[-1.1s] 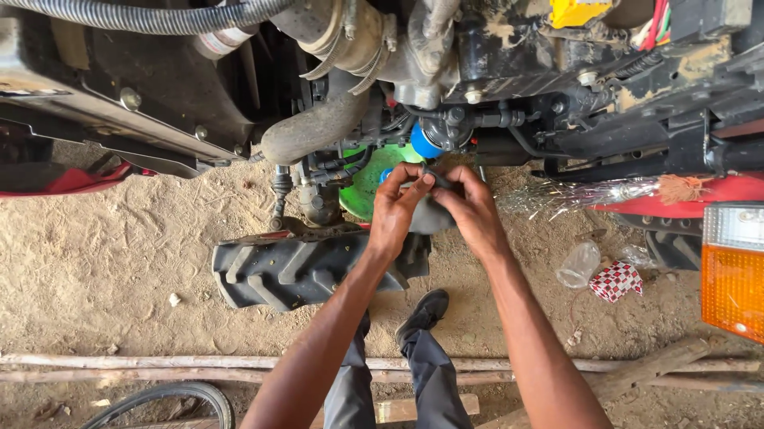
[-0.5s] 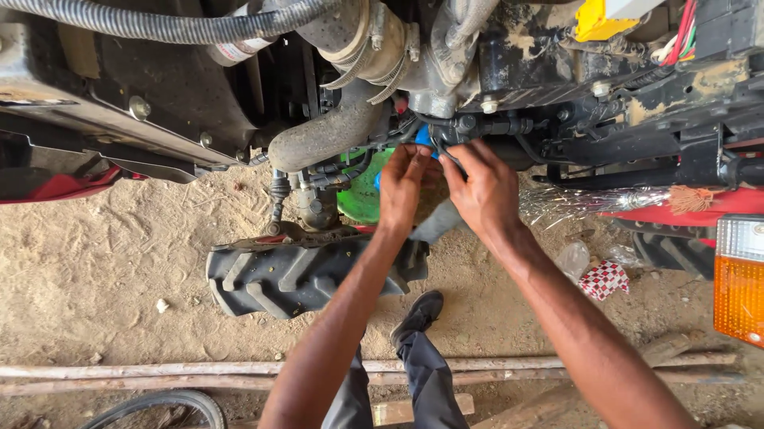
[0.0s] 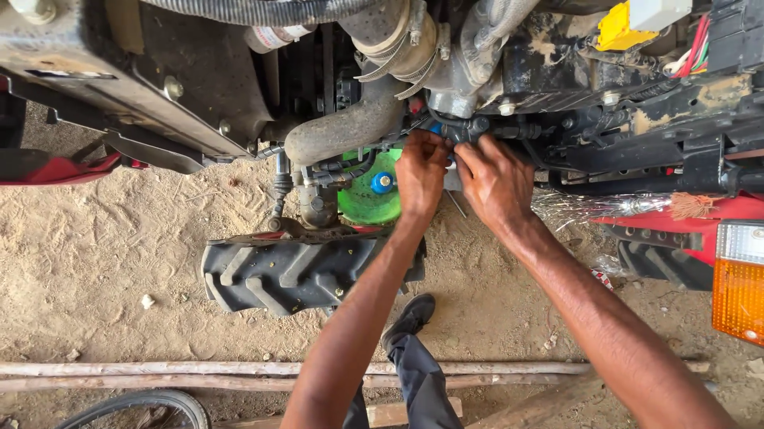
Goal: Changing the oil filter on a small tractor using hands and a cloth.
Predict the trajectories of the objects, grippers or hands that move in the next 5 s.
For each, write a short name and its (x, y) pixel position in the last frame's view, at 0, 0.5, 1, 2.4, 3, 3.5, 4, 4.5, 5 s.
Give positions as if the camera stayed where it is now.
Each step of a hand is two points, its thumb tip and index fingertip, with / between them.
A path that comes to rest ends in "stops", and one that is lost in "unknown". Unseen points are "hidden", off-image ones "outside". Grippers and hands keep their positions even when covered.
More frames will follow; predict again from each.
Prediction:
grey cloth rag: (452, 179) (448, 220) (446, 216) (504, 233) (465, 141) (459, 141) (443, 157) (439, 164) (439, 167)
left hand: (444, 143)/(439, 142) (444, 145)/(437, 143) (434, 158)/(440, 153) (491, 221)/(496, 208) (452, 147)/(424, 133) (432, 122)/(420, 114) (443, 157)/(423, 133) (462, 164)/(427, 131) (441, 172)/(443, 157)
right hand: (460, 159)/(461, 149) (464, 183)/(459, 156) (465, 182)/(453, 145) (520, 176)/(508, 170) (510, 134)/(510, 127) (532, 150)/(523, 141) (492, 178)/(487, 167) (479, 173)/(485, 157) (463, 198)/(472, 181)

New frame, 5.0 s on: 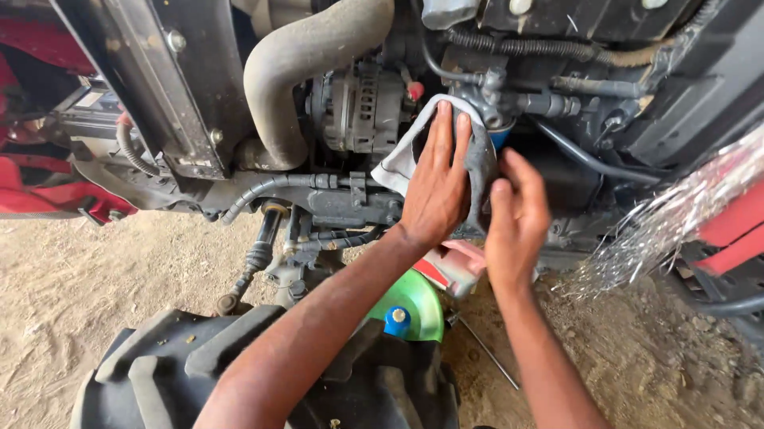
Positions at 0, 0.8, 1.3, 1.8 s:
grey cloth rag: (454, 149) (503, 201) (480, 166) (473, 179)
left hand: (459, 170)/(457, 114) (457, 234)/(469, 217) (428, 157)/(446, 126) (430, 131)/(439, 115)
right hand: (499, 182)/(510, 153) (481, 225)/(487, 219) (450, 189)/(479, 165) (454, 167)/(489, 145)

